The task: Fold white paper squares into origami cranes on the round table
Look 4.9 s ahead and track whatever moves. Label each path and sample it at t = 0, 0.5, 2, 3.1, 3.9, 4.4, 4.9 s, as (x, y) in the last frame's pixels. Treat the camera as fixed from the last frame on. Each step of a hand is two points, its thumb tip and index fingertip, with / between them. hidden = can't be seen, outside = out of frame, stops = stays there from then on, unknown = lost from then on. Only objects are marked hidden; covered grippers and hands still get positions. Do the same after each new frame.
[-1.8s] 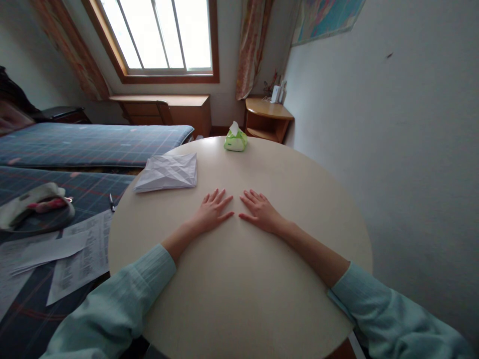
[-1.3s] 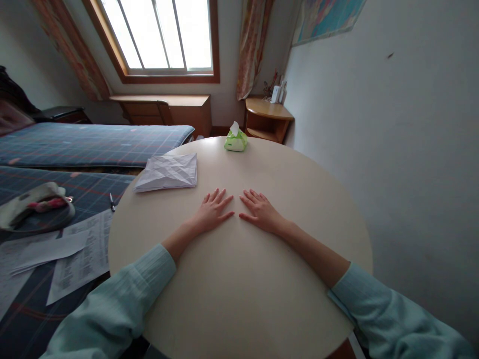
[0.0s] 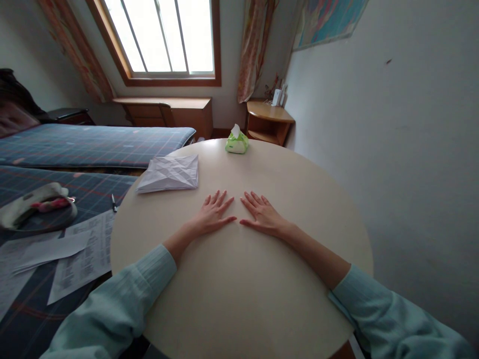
creased white paper square: (171, 173) (171, 173) (172, 172) (205, 163) (241, 212) stops

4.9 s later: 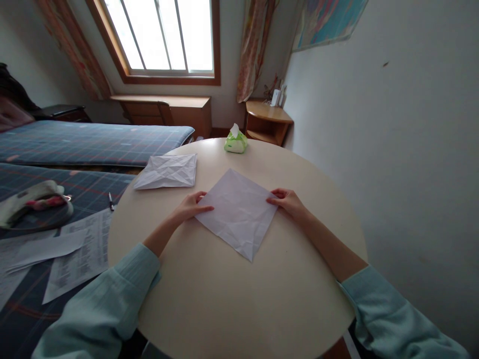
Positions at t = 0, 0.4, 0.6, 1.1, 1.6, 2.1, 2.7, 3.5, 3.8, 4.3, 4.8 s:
creased white paper square: (238, 209) (239, 202) (238, 198) (238, 209) (236, 200) (236, 204) (238, 213) (234, 222) (232, 219) (227, 224) (227, 225)
left hand: (214, 208)/(213, 198) (214, 205)/(210, 199) (216, 203)/(211, 197) (216, 200)/(215, 197) (216, 201)/(213, 191) (214, 192)/(210, 196) (220, 202)/(213, 204) (229, 210)/(227, 208) (227, 204)/(226, 206) (224, 207)/(231, 208) (224, 208)/(231, 210)
right hand: (267, 200)/(269, 196) (268, 192)/(266, 190) (264, 198)/(262, 193) (262, 202)/(259, 190) (261, 204)/(257, 187) (264, 193)/(265, 196) (259, 198)/(263, 201) (251, 203)/(257, 206) (248, 212)/(249, 203) (244, 218)/(240, 213) (242, 235)/(237, 228)

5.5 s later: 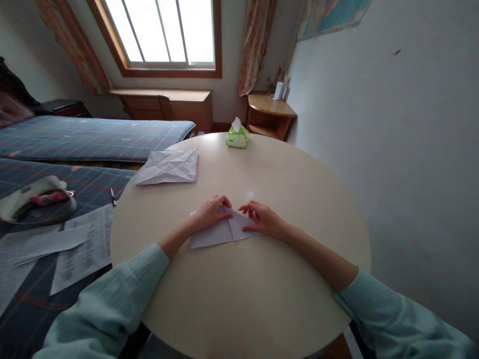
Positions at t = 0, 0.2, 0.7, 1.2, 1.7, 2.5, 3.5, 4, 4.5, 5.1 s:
creased white paper square: (227, 227) (227, 228) (226, 228) (233, 217) (239, 196) (235, 212) (226, 218) (230, 214) (234, 210) (237, 212)
left hand: (233, 215)/(230, 209) (233, 214)/(232, 205) (229, 205)/(230, 207) (222, 200)/(231, 206) (228, 201)/(228, 208) (228, 205)/(230, 203) (222, 204)/(229, 203) (227, 204)/(229, 201) (225, 201)/(226, 196) (226, 203)/(226, 197)
right hand: (242, 230)/(239, 214) (242, 226)/(238, 211) (249, 211)/(244, 207) (250, 209)/(245, 208) (248, 211)/(252, 204) (251, 205)/(249, 203) (251, 207)/(251, 208) (252, 207)/(250, 192) (245, 216)/(241, 206) (245, 217)/(240, 208)

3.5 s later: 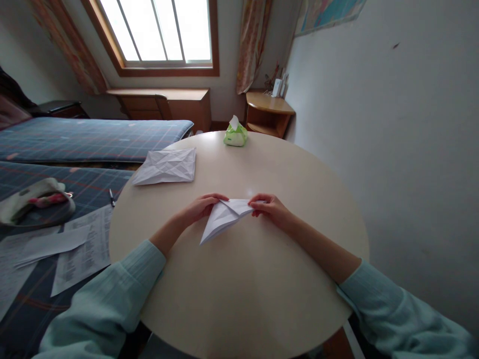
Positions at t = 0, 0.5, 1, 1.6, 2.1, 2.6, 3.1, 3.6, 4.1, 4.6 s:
creased white paper square: (225, 215) (229, 211) (233, 207) (236, 209) (246, 218) (248, 208) (242, 207) (237, 210) stops
left hand: (221, 202)/(228, 201) (226, 201)/(228, 199) (224, 199)/(225, 194) (225, 200)/(225, 195) (232, 215)/(228, 210) (243, 220)/(241, 194) (232, 210)/(238, 191) (228, 201)/(235, 193) (227, 204)/(233, 197) (221, 192)/(233, 193)
right hand: (250, 204)/(250, 205) (251, 204)/(249, 190) (245, 214)/(240, 203) (244, 214)/(240, 206) (242, 217)/(239, 211) (244, 207)/(242, 205) (240, 206)/(239, 198) (244, 201)/(240, 196) (249, 204)/(242, 201) (248, 204)/(239, 198)

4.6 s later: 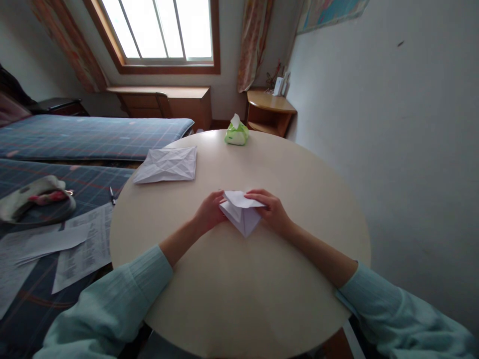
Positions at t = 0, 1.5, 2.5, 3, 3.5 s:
creased white paper square: (242, 209) (248, 194) (242, 197) (245, 196) (241, 198)
left hand: (224, 192)/(237, 193) (233, 201)/(226, 179) (219, 185)/(224, 193) (224, 188)/(226, 181) (220, 192)/(223, 185)
right hand: (252, 204)/(243, 197) (258, 195)/(255, 194) (258, 192)/(258, 192) (259, 192)/(257, 188) (256, 195)/(255, 186)

